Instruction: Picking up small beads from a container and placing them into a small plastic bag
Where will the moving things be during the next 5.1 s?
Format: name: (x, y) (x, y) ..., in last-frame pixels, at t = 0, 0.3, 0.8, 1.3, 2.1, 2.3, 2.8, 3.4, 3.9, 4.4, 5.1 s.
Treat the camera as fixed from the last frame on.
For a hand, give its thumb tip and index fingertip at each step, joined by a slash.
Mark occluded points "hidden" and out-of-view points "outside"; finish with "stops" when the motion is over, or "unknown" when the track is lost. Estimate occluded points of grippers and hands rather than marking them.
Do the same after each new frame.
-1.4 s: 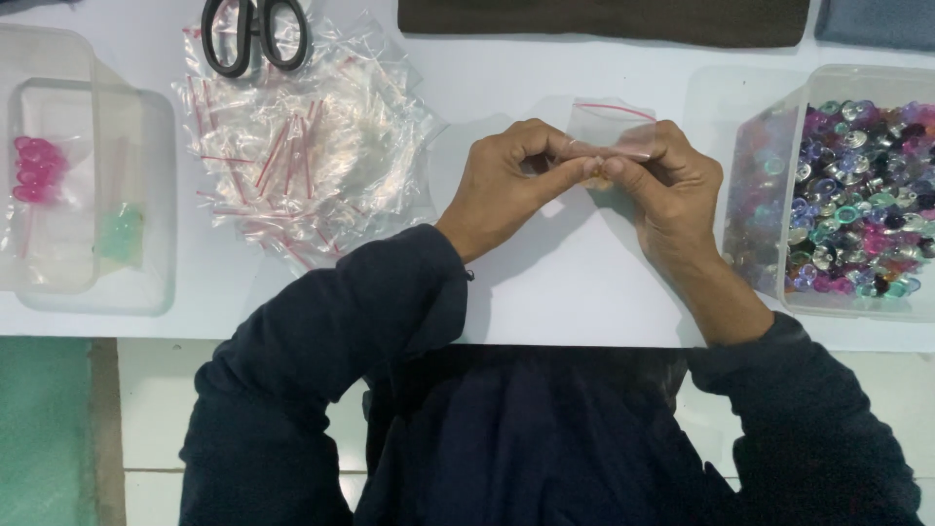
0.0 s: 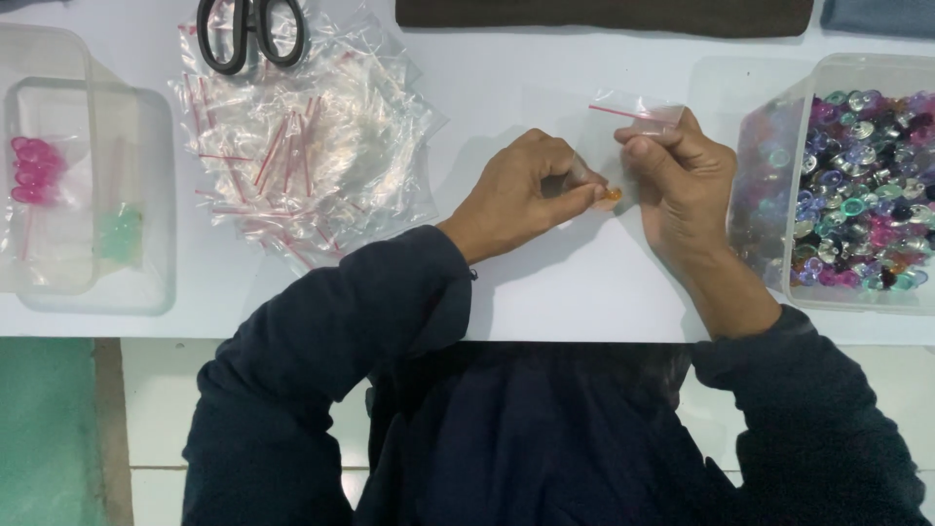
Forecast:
small clear zip bag with orange beads: (621, 149) (622, 157) (618, 141) (618, 148) (606, 157) (605, 156) (604, 161) (603, 164) (603, 169) (600, 179) (590, 173)
left hand: (602, 192)/(580, 204) (598, 187)/(584, 201) (599, 168)/(587, 177) (601, 186)/(584, 196) (596, 152)/(588, 146) (584, 144)/(585, 145) (583, 145)/(585, 142) (580, 147)/(582, 149) (585, 151)/(577, 162) (596, 175)/(595, 175) (596, 162)/(590, 163)
right hand: (629, 140)/(620, 134) (646, 133)/(637, 135) (627, 141)/(617, 140) (627, 135)/(626, 141) (629, 143)/(630, 150) (628, 148)/(630, 139) (644, 138)/(640, 134) (639, 140)/(641, 143) (640, 139)/(645, 147) (601, 167)/(607, 157) (605, 166)/(608, 156)

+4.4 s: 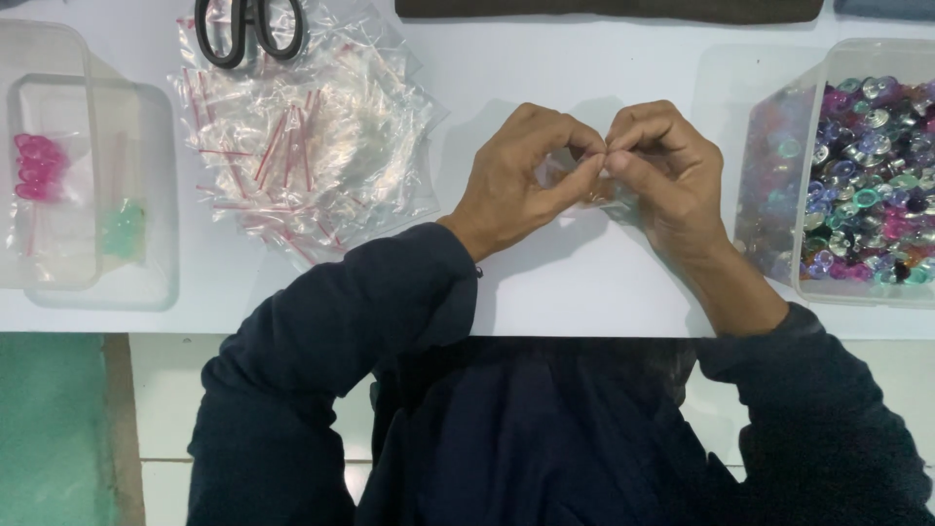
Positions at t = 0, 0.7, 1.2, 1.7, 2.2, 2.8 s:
left hand: (600, 165)/(599, 165) (599, 151)/(593, 152) (596, 144)/(586, 148) (598, 145)/(594, 151) (604, 152)/(597, 155) (589, 133)/(582, 141)
right hand: (605, 157)/(612, 147) (609, 156)/(613, 146) (610, 163)/(611, 142) (569, 192)/(575, 185) (570, 193)/(573, 187) (584, 176)/(575, 175)

